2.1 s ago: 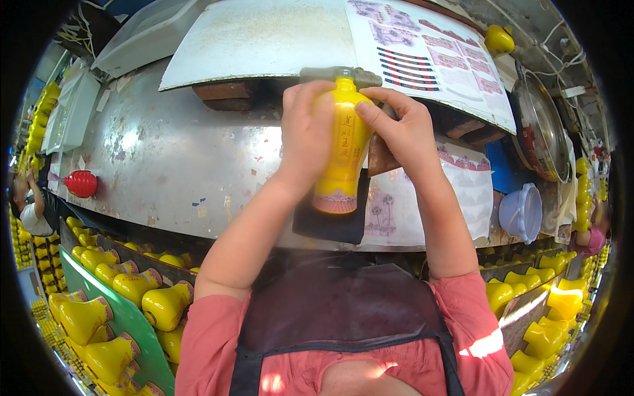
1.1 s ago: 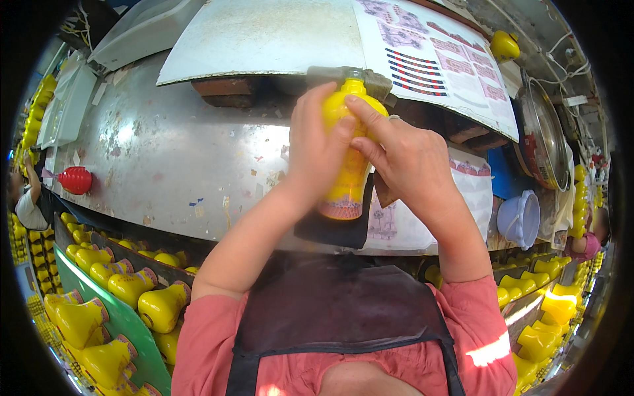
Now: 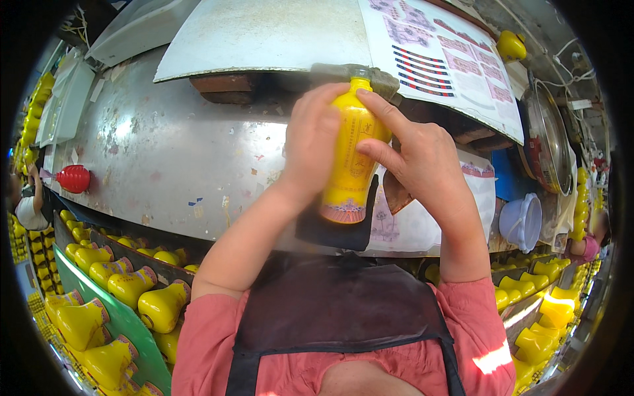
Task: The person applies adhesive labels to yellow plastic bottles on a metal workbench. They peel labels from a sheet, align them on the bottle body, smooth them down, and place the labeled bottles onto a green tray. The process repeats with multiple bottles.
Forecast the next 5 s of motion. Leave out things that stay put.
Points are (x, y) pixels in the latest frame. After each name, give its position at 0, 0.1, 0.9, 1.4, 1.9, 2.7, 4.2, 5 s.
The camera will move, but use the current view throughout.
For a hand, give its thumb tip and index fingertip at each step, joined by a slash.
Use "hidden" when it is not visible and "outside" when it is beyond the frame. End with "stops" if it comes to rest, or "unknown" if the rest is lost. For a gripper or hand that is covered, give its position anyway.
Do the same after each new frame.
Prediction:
brown flat scraper: (396, 193) (397, 193) (385, 110) (355, 156) (327, 222) (357, 201) (368, 99) (381, 87)
left hand: (338, 109)/(344, 90) (342, 106)/(346, 90) (334, 109)/(346, 93) (329, 101)/(346, 86) (349, 111)/(351, 90) (316, 106)/(331, 85) (364, 165)/(317, 104) (364, 173)/(309, 110)
right hand: (364, 145)/(366, 94) (364, 145)/(366, 94) (390, 100)/(386, 84) (374, 184)/(361, 174) (347, 224)/(334, 220) (374, 199)/(373, 196) (372, 86)/(369, 69) (384, 81)/(381, 61)

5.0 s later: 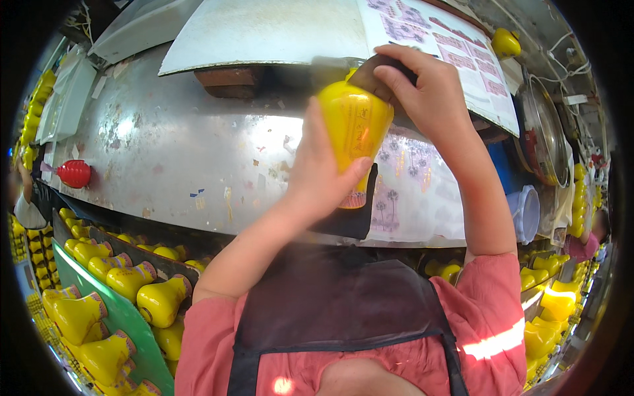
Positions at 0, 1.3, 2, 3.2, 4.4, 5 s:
brown flat scraper: (378, 78) (352, 161) hidden hidden (386, 176) (383, 198)
purple flower decal label: (385, 209) hidden (386, 201) (363, 122) (360, 130) (353, 130)
left hand: (363, 163)/(310, 102) (351, 190)/(333, 134) (337, 191)/(311, 133) (333, 141)/(309, 96) (345, 156)/(314, 110) (338, 155)/(316, 106)
right hand: (382, 73)/(378, 54) (360, 184)/(356, 178) (384, 247)/(390, 223) (380, 165)/(376, 158) (367, 125)/(365, 87) (364, 149)/(370, 111)

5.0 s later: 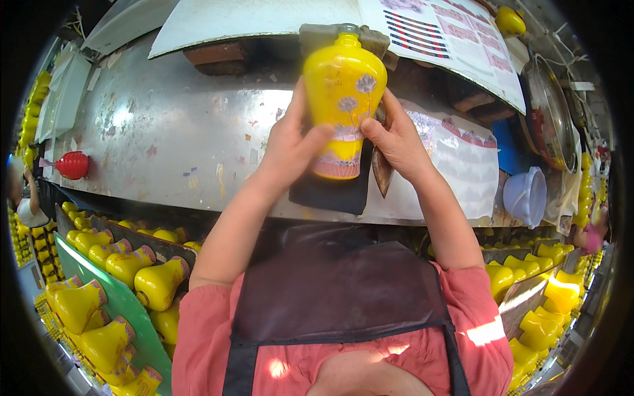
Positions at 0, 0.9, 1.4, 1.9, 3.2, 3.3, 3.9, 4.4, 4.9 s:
brown flat scraper: (381, 171) (374, 175) (385, 149) (373, 171) (374, 147) (374, 147) (378, 144) (392, 139) (381, 176)
left hand: (332, 126)/(308, 77) (332, 112)/(302, 58) (344, 129)/(334, 60) (341, 121)/(330, 58) (348, 129)/(305, 71) (349, 130)/(306, 71) (352, 131)/(309, 71) (343, 122)/(305, 71) (337, 125)/(300, 66)
right hand: (359, 120)/(366, 82) (352, 127)/(374, 77) (366, 96)/(380, 57) (354, 123)/(382, 74) (348, 95)/(370, 52) (348, 94)/(370, 53) (351, 96)/(341, 60) (374, 86)/(377, 50) (360, 125)/(383, 76)

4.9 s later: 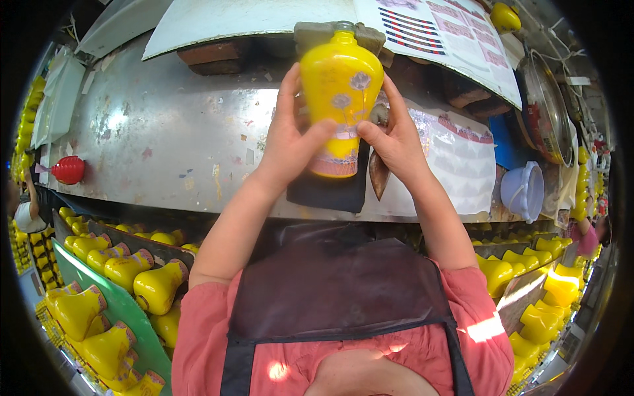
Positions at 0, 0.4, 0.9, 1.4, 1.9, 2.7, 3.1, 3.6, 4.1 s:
brown flat scraper: (378, 173) (375, 174) (377, 166) (399, 82) (390, 134) (413, 106) (357, 44) (357, 37) (335, 114)
purple flower decal label: (345, 101) (341, 100) (342, 101) (346, 103) (357, 101) (357, 103) (357, 105) (354, 107) (355, 102)
left hand: (333, 123)/(296, 64) (331, 124)/(295, 65) (342, 124)/(336, 62) (348, 126)/(308, 51) (358, 115)/(317, 53) (358, 116)/(317, 53) (357, 117)/(313, 54) (353, 89)/(327, 48) (330, 58)/(326, 50)
right hand: (357, 123)/(379, 73) (355, 124)/(376, 74) (354, 120)/(379, 70) (418, 68)/(406, 59) (366, 92)/(352, 58) (389, 54)/(384, 41) (363, 43)/(358, 20) (369, 34)/(362, 17) (356, 150)/(352, 143)

